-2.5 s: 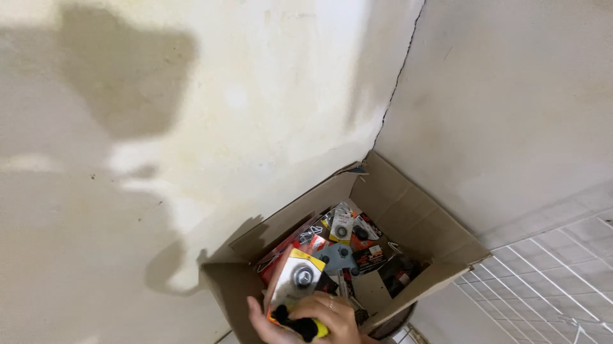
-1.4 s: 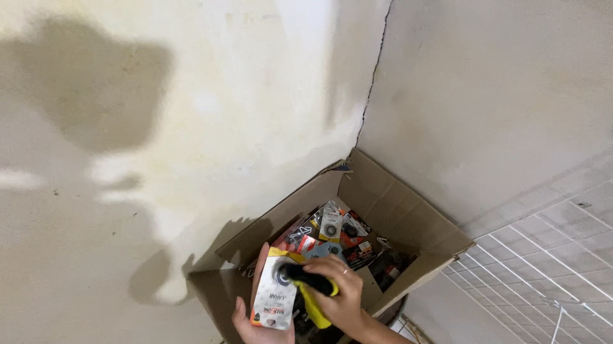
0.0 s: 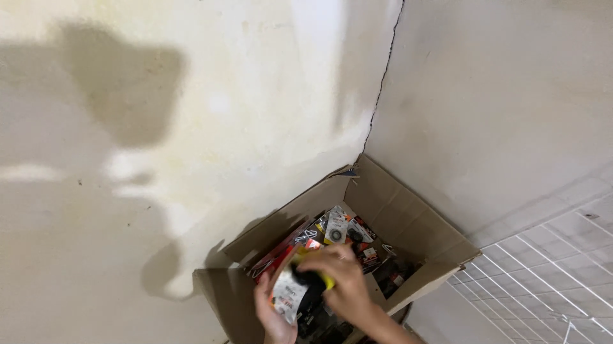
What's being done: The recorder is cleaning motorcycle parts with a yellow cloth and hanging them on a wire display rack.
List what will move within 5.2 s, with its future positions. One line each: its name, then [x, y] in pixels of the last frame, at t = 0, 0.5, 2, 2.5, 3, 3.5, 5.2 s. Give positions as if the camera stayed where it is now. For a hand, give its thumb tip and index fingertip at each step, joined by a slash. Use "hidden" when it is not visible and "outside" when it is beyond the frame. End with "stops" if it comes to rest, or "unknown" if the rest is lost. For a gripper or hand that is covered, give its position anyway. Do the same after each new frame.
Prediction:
white and yellow bearing package: [290, 290] [294, 280] [285, 278] [295, 278] [283, 282] [285, 282] hidden
yellow and black cloth: [312, 277] [303, 306] [314, 300] [321, 308] [322, 308] [325, 298] [337, 275]
left hand: [262, 278]/[288, 262] [256, 278]/[284, 263] [254, 279]/[278, 256] [258, 279]/[281, 264] [246, 284]/[279, 261] [253, 281]/[276, 261] unknown
right hand: [316, 273]/[302, 270] [300, 300]/[287, 291] [303, 324]/[292, 302] [297, 340]/[283, 324] [301, 341]/[281, 326] [311, 327]/[294, 300] unknown

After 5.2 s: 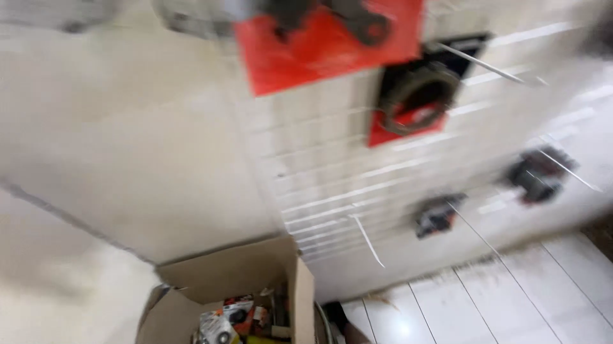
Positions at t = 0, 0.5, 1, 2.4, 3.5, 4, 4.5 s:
white and yellow bearing package: hidden hidden [490, 328] [405, 266] [396, 264] [390, 266] [400, 263]
white wire display hook: [368, 240] [368, 240] [368, 240] [368, 240] [355, 213] [375, 221] [378, 223]

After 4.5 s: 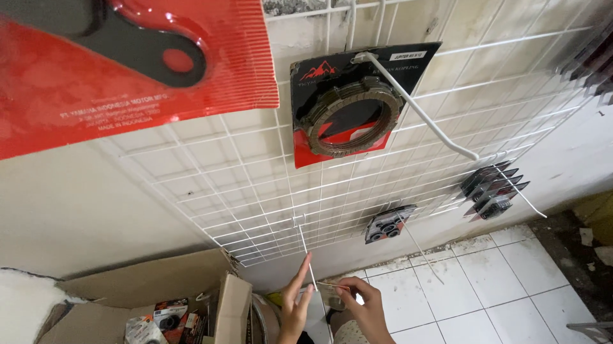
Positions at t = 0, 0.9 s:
white and yellow bearing package: [331, 296] [311, 290]
left hand: [310, 286]/[306, 256] [303, 290]/[304, 283]
right hand: [338, 291]/[338, 289] [318, 286]/[318, 281]

